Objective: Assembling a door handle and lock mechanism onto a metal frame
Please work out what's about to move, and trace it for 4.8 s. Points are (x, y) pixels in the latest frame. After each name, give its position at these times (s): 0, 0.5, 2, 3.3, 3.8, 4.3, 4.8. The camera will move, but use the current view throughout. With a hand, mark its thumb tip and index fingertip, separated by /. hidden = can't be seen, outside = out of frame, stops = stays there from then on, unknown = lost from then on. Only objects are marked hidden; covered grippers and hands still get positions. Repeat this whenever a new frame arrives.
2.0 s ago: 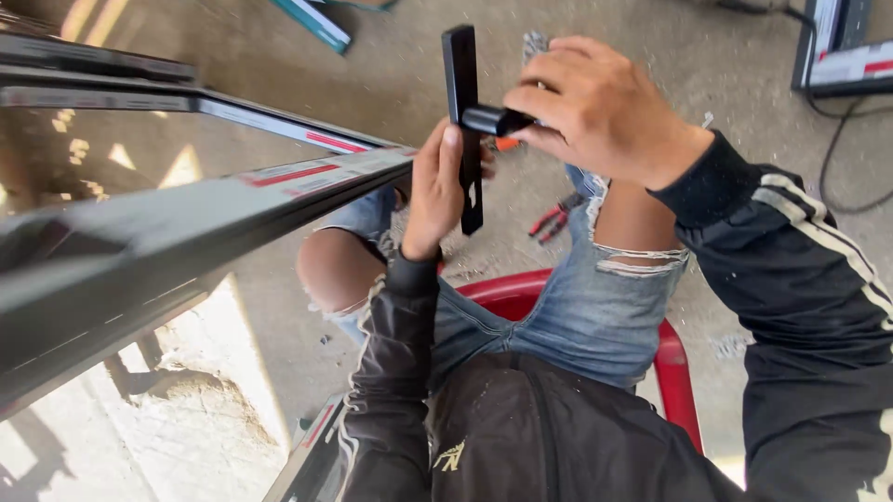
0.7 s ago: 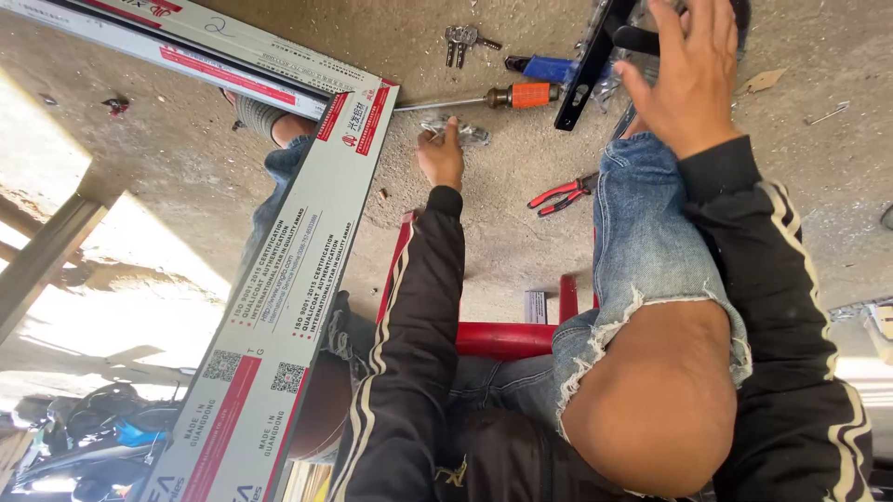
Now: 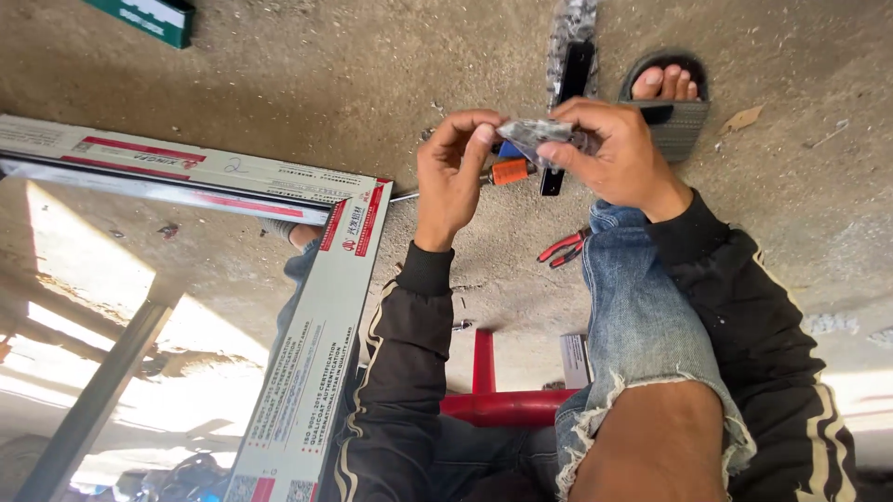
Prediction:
small clear plastic hardware bag: (537, 135) (562, 139) (542, 45) outside outside outside outside
left hand: (491, 126)/(500, 115) (529, 152)/(540, 145) (523, 12)/(517, 45) outside outside outside outside
right hand: (539, 144)/(545, 140) (541, 160)/(535, 108) (555, 47)/(544, 42) outside outside outside outside

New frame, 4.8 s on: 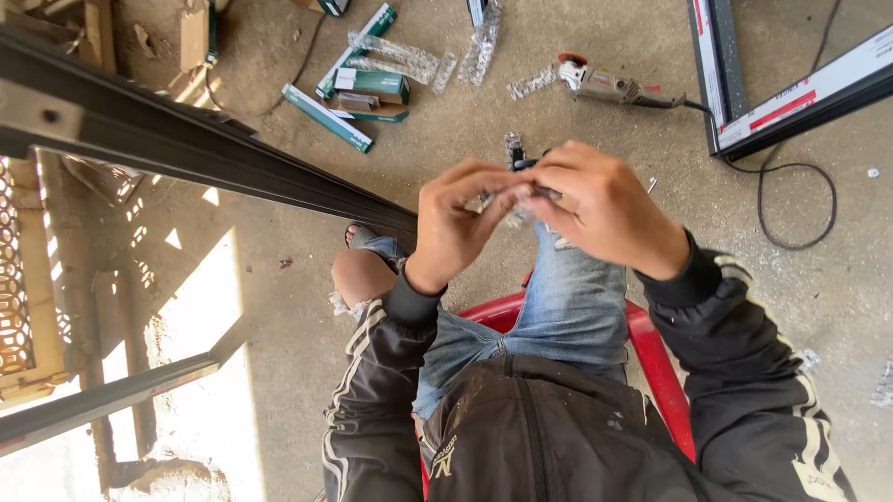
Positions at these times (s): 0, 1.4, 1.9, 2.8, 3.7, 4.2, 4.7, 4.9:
small clear plastic hardware bag: (519, 205) (500, 75) (509, 79) (489, 84) (482, 161) (481, 175) (477, 183) (477, 188)
narrow clear plastic strip: hidden hidden hidden hidden (442, 87) (431, 86) (421, 84) (421, 84)
left hand: (523, 187)/(528, 179) (492, 53)/(484, 69) (485, 58)/(484, 48) (489, 58)/(485, 65) (450, 131)/(460, 140) (422, 171)/(428, 176) (461, 190)/(454, 195) (459, 193)/(452, 198)
right hand: (535, 194)/(528, 192) (480, 80)/(490, 97) (505, 79)/(492, 71) (483, 94)/(503, 104) (485, 165)/(494, 168) (487, 174)/(497, 184) (472, 180)/(481, 181) (487, 196)/(489, 177)

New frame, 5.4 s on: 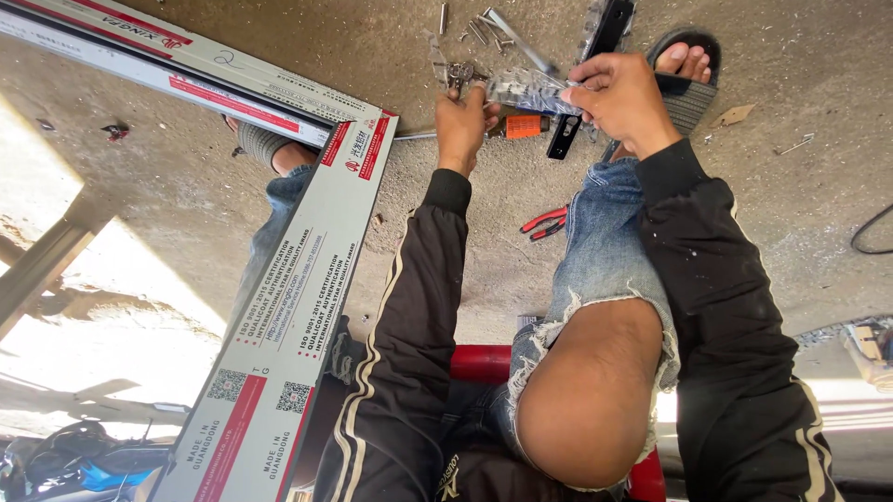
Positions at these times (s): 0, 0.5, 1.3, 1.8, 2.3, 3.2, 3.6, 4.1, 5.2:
black door handle with backplate: (589, 67) (589, 67) (659, 93) (686, 81) (660, 93) (504, 153) (455, 150) (457, 139) (560, 154)
small clear plastic hardware bag: (530, 93) (518, 118) hidden hidden hidden hidden hidden hidden hidden
narrow clear plastic strip: (437, 59) (475, 50) hidden hidden outside stops
left hand: (479, 88)/(463, 91) (498, 96)/(504, 96) (568, 40)/(568, 25) (531, 18)/(522, 22) (524, 57)/(530, 65) (484, 134)/(514, 161) (433, 141)/(474, 145) (438, 130)/(478, 135) (529, 109)/(528, 114)
right hand: (562, 93)/(569, 83) (573, 115)/(569, 108) (675, 121)/(687, 105) (700, 117)/(714, 104) (676, 126)/(689, 112) (547, 160)/(537, 132) (501, 59)/(504, 43) (504, 48)/(504, 54) (600, 128)/(585, 124)

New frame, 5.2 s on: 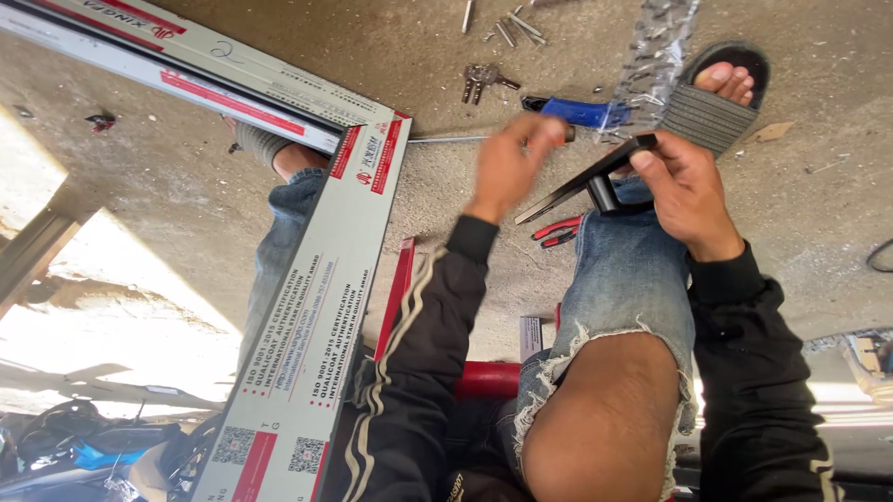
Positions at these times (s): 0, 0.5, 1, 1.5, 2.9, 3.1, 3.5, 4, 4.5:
black door handle with backplate: (593, 177) (621, 211) (708, 307) outside hidden outside outside (693, 448) outside
long silver screw: hidden hidden (486, 122) hidden hidden hidden hidden hidden outside
left hand: (561, 126)/(557, 128) (502, 26)/(507, 12) (489, 139)/(483, 116) (513, 251)/(514, 234) (475, 314)/(471, 293) (487, 180)/(475, 164) (506, 56)/(492, 57) (468, 31)/(458, 25) outside
right hand: (638, 151)/(621, 145) (670, 202)/(649, 193) (787, 323)/(763, 293) outside unknown

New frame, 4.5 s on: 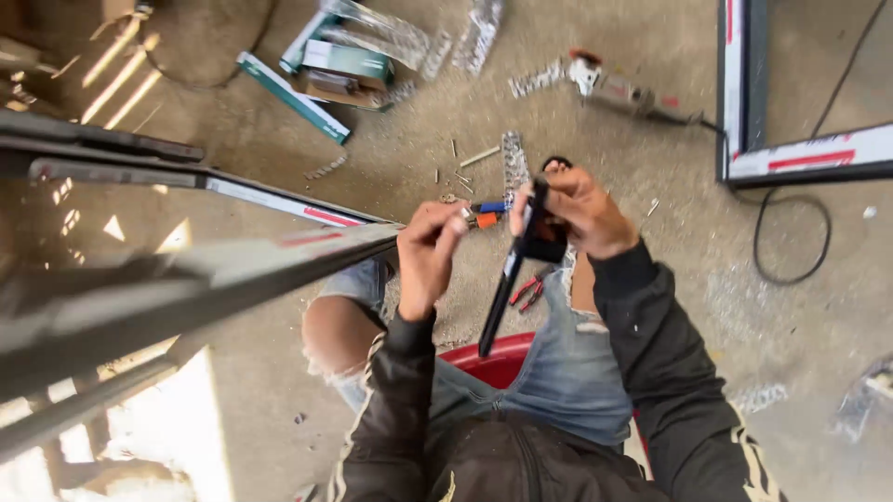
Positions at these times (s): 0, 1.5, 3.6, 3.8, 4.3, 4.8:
black door handle with backplate: (522, 251) outside (587, 393) (658, 344) (627, 459) (619, 468)
left hand: (467, 223)/(469, 213) (470, 364)/(454, 339) (559, 349)/(564, 354) (553, 424)/(563, 431) (570, 451)/(576, 459) (569, 465)/(578, 471)
right hand: (530, 195)/(516, 223) (596, 474)/(546, 455) (579, 369)/(625, 373) (647, 314)/(639, 295) (640, 447)/(633, 421) (631, 458)/(628, 437)

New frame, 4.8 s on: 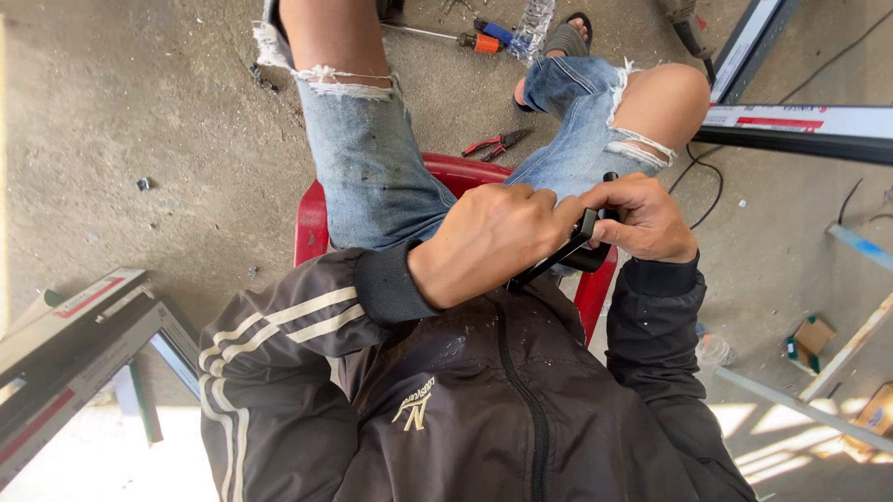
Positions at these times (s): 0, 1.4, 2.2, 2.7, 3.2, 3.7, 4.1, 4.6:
black door handle with backplate: (561, 251) (536, 216) (565, 258) (603, 271) (597, 260) (586, 263) (570, 252) (537, 192)
long silver screw: hidden (529, 189) (576, 198) (619, 225) (552, 225) (534, 231) (528, 220) (516, 178)
left hand: (542, 214)/(547, 222) (522, 188)/(511, 196) (451, 325)/(455, 328) (495, 381)/(506, 362) (562, 245)/(554, 187) (536, 247)/(507, 219) (528, 238)/(500, 216) (508, 193)/(529, 155)
right hand: (587, 236)/(578, 229) (508, 220)/(549, 185) (557, 240)/(563, 224) (589, 269)/(619, 227) (553, 271)/(629, 251) (538, 272)/(622, 250) (530, 258)/(601, 233) (511, 204)/(536, 183)

